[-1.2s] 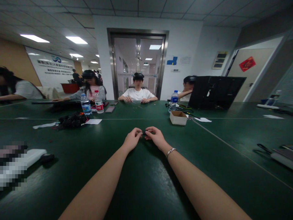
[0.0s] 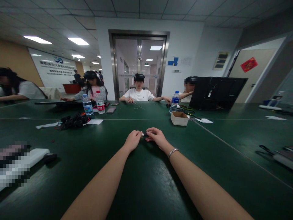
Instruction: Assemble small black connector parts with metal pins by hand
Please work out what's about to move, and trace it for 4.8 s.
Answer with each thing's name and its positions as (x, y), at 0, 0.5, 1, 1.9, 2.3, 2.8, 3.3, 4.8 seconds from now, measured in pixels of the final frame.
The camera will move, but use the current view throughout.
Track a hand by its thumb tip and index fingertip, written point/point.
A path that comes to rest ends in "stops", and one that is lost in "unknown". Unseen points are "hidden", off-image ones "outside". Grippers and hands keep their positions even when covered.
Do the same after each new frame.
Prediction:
black connector body with metal tip: (141, 134) (142, 135) (142, 134) hidden hidden hidden hidden (146, 138)
black connector shell: (146, 135) (146, 135) (146, 135) (159, 134) hidden hidden hidden (214, 147)
left hand: (142, 131)/(142, 137) (142, 131)/(142, 137) (142, 131)/(143, 137) (112, 141)/(110, 136) (61, 160)/(60, 156) (75, 154)/(78, 151) (142, 140)/(143, 136) (148, 141)/(149, 137)
right hand: (146, 133)/(147, 131) (146, 133)/(148, 131) (146, 133)/(147, 131) (158, 135)/(159, 137) (206, 134)/(204, 139) (205, 136)/(207, 139) (211, 136)/(211, 138) (219, 141)/(219, 144)

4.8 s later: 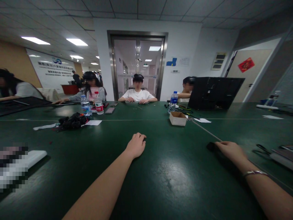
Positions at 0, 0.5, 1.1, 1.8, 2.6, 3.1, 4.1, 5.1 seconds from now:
small gray connector insert: hidden hidden (201, 140) (185, 131) (203, 127) (207, 131) (217, 142) (218, 144)
right hand: (216, 141)/(217, 144) (219, 137)/(217, 140) (160, 133)/(160, 137) (165, 129)/(166, 129) (202, 129)/(200, 125) unknown

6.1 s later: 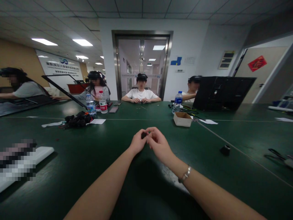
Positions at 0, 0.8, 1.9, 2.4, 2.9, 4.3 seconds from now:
right hand: (147, 139)/(145, 134) (145, 134)/(147, 133) (148, 137)/(149, 135) (148, 137)/(149, 134) (150, 137)/(149, 135) (151, 131)/(150, 128)

